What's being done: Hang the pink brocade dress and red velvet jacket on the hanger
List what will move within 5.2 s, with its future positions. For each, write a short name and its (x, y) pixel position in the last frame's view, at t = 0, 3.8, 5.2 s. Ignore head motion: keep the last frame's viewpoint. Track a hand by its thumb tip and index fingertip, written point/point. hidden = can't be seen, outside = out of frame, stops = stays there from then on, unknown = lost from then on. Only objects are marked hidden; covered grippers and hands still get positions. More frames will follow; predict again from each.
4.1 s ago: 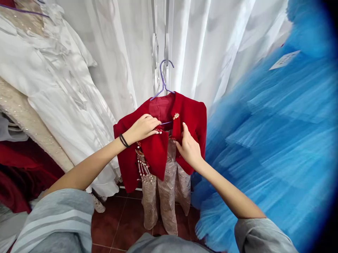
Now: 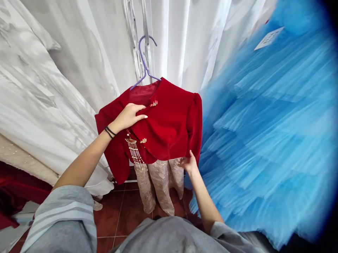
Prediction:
red velvet jacket: (156, 126) (167, 202) (167, 202)
left hand: (148, 117)/(146, 113) (102, 118)/(98, 109) unknown
right hand: (187, 150)/(184, 152) (189, 125)/(187, 114) unknown

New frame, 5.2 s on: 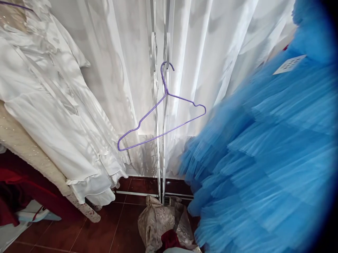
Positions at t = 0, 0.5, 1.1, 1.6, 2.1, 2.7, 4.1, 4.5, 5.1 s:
red velvet jacket: (170, 240) (170, 240) (170, 240) (170, 240) (170, 240) (170, 240) (164, 242) (166, 214) (171, 193)
pink brocade dress: hidden hidden (158, 215) (153, 187) (164, 174) (170, 170) (164, 168) stops

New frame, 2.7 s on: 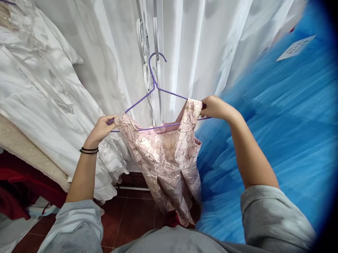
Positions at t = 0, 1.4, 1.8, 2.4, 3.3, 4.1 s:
red velvet jacket: (173, 220) (163, 235) (164, 208) (162, 187) (66, 173) (110, 142)
left hand: (123, 123)/(122, 120) (166, 224)/(162, 229) (166, 212)/(164, 206) (113, 163)/(111, 164) (14, 159)/(17, 168) (146, 144)/(139, 155)

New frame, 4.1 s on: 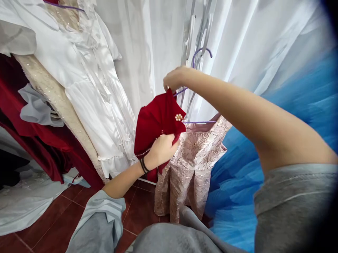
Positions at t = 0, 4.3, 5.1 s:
red velvet jacket: (157, 126) (174, 133) (170, 129)
left hand: (177, 137)/(169, 145) (167, 105)/(162, 103) (216, 119)/(206, 121)
right hand: (158, 86)/(163, 87) (225, 118)/(219, 117) (239, 119)/(237, 119)

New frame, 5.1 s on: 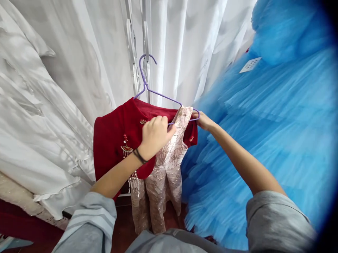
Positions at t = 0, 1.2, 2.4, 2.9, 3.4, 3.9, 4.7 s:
red velvet jacket: (132, 137) (139, 136) (150, 139) (148, 142) (147, 144) (145, 147) (152, 144)
left hand: (171, 122)/(164, 124) (162, 105)/(163, 113) (127, 120)/(123, 120) unknown
right hand: (189, 118)/(188, 118) (181, 130)/(181, 134) (171, 99)/(172, 111) unknown

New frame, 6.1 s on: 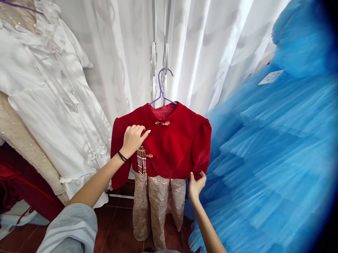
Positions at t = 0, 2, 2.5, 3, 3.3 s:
red velvet jacket: (163, 144) hidden hidden (156, 252) (156, 252)
pink brocade dress: (158, 202) (158, 202) (158, 202) (158, 202) (159, 169)
left hand: (148, 132)/(144, 133) (129, 167)/(137, 168) (130, 172)/(135, 168) (108, 129)/(109, 122) (124, 119)/(125, 119)

